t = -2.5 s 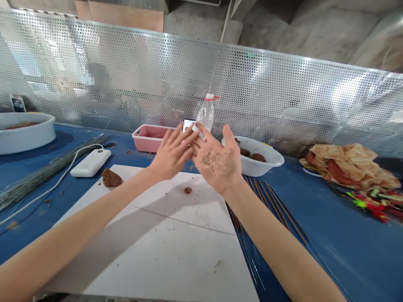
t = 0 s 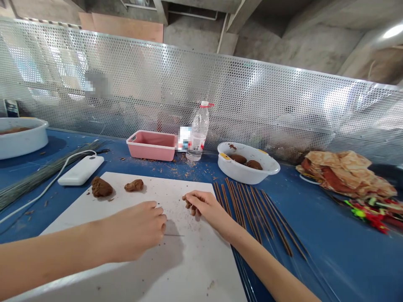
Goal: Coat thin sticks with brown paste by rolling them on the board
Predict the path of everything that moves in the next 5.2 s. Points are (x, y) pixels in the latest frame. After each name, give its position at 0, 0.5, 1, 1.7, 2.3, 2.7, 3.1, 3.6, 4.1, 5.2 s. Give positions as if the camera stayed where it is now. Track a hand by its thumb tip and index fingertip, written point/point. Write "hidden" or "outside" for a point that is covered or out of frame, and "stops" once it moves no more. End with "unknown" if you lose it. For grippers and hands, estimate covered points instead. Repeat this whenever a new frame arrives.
thin grey stick: (135, 233) hidden hidden (137, 198) stops
small piece of brown paste: (190, 202) (189, 197) (190, 189) (184, 197) (184, 195) (185, 194) (185, 194) (185, 195) (187, 198) (186, 202)
left hand: (149, 236)/(146, 239) (154, 215)/(156, 220) (155, 199)/(154, 205) (152, 194)/(151, 200) (154, 196)/(153, 202) stops
right hand: (184, 195)/(182, 203) (186, 191)/(186, 192) (190, 185)/(188, 188) (182, 200)/(179, 199) (184, 190)/(183, 199) (182, 193)/(179, 194) (182, 193)/(182, 198) (183, 192)/(185, 194) (183, 193)/(193, 201) (180, 200)/(189, 207)

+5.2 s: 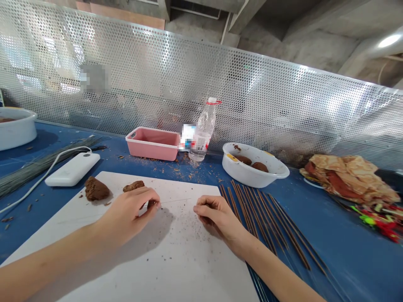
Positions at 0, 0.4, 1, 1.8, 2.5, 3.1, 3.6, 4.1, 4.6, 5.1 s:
small piece of brown paste: (200, 211) (199, 212) (200, 215) (186, 222) hidden hidden hidden hidden hidden (179, 226)
left hand: (157, 202)/(155, 210) (156, 202)/(156, 211) (157, 202)/(156, 211) (156, 203)/(155, 211) (152, 199)/(151, 208) (147, 192)/(148, 199) (146, 193)/(147, 201) stops
right hand: (191, 207)/(200, 215) (187, 210)/(191, 219) (184, 211)/(188, 226) (182, 228)/(179, 223) (162, 289)/(150, 233) (147, 221)/(156, 195) (153, 214)/(159, 189) (146, 217)/(153, 190) (151, 214)/(157, 191) (158, 194)/(165, 177)

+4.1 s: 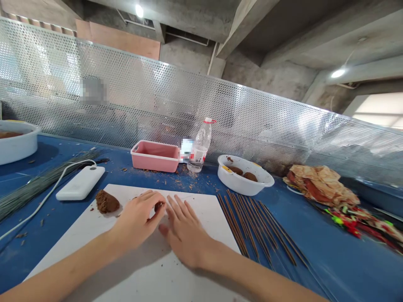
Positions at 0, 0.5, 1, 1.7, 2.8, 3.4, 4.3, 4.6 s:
thin grey stick: hidden hidden hidden hidden (145, 209) (162, 221) stops
small piece of brown paste: hidden hidden (190, 232) hidden (184, 237) (209, 211) (206, 213) (206, 213)
left hand: (164, 203)/(164, 210) (164, 203)/(164, 211) (165, 203)/(164, 212) (164, 203)/(164, 211) (165, 206)/(165, 215) (175, 220)/(176, 227) (172, 220)/(172, 229) (171, 220)/(170, 230)
right hand: (162, 224)/(164, 200) (166, 221)/(168, 201) (170, 203)/(173, 187) (161, 226)/(163, 203) (182, 238)/(177, 241) (209, 207)/(203, 210) (205, 212)/(200, 214) (204, 211)/(200, 214)

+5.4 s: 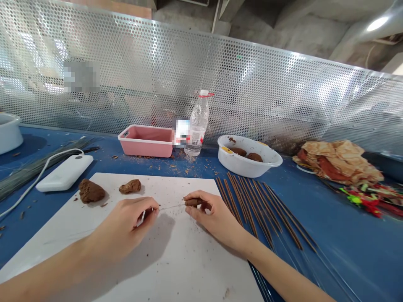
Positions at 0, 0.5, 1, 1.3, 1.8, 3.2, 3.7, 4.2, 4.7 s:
thin grey stick: (140, 213) (142, 212) (141, 213) (146, 220) (145, 218) (146, 221) (146, 218) (145, 214) (144, 222)
small piece of brown paste: (193, 202) (193, 206) (189, 204) (179, 214) (179, 211) (172, 219) (171, 215) (175, 214) (170, 224)
left hand: (153, 211)/(154, 220) (157, 211)/(156, 220) (155, 214)/(155, 222) (157, 218)/(159, 226) (155, 215)/(161, 222) (158, 220)/(157, 232) (155, 215)/(157, 226) (152, 213)/(152, 223) (154, 221)/(154, 233)
right hand: (185, 207)/(183, 203) (183, 211)/(182, 208) (185, 209)/(182, 200) (178, 218)/(173, 209) (183, 212)/(175, 211) (178, 225)/(174, 221) (178, 219)/(173, 216) (179, 219)/(177, 215) (176, 229)/(172, 229)

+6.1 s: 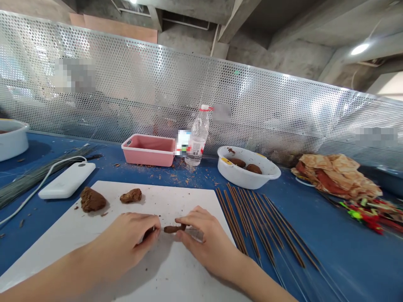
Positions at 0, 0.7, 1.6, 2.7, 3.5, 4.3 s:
small piece of brown paste: (173, 229) (172, 231) (171, 238) (169, 235) (177, 226) (177, 227)
left hand: (154, 230)/(150, 242) (154, 231)/(153, 244) (156, 234)/(155, 247) (160, 240)/(155, 243) (150, 229)/(145, 240) (148, 226)/(144, 238)
right hand: (176, 234)/(170, 229) (176, 234)/(170, 234) (172, 241)/(167, 249) (180, 241)/(173, 239) (183, 228)/(176, 228) (187, 220)/(180, 224)

